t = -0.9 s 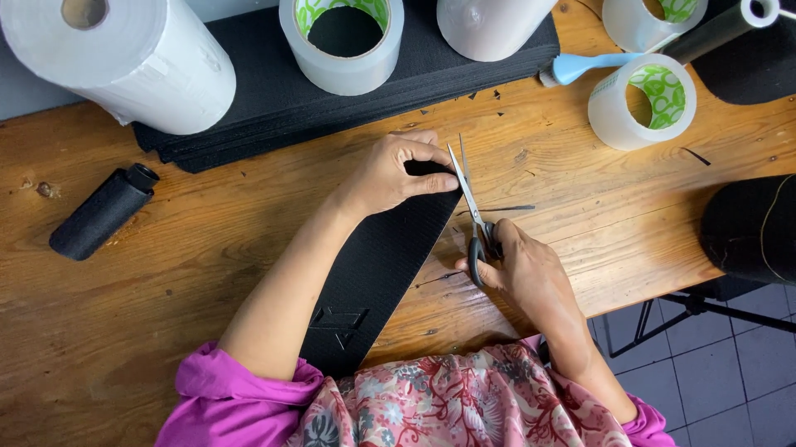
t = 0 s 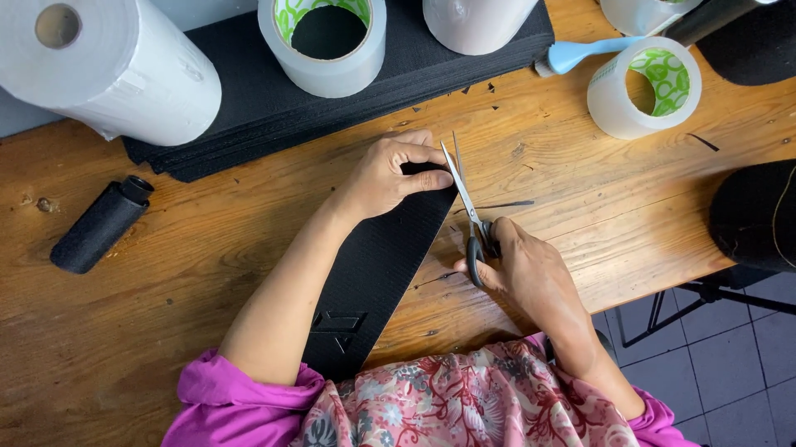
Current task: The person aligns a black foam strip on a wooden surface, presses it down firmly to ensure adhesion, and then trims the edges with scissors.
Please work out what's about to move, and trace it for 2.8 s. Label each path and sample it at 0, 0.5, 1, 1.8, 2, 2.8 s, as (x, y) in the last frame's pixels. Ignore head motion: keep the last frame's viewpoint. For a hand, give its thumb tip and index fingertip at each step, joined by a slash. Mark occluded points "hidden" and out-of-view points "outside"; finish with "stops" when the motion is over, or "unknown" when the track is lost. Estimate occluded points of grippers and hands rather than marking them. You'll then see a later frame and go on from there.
right hand: (460, 266)/(494, 251) (465, 265)/(500, 253) (461, 265)/(498, 253) (458, 267)/(498, 251) (458, 265)/(497, 252) (467, 272)/(511, 253)

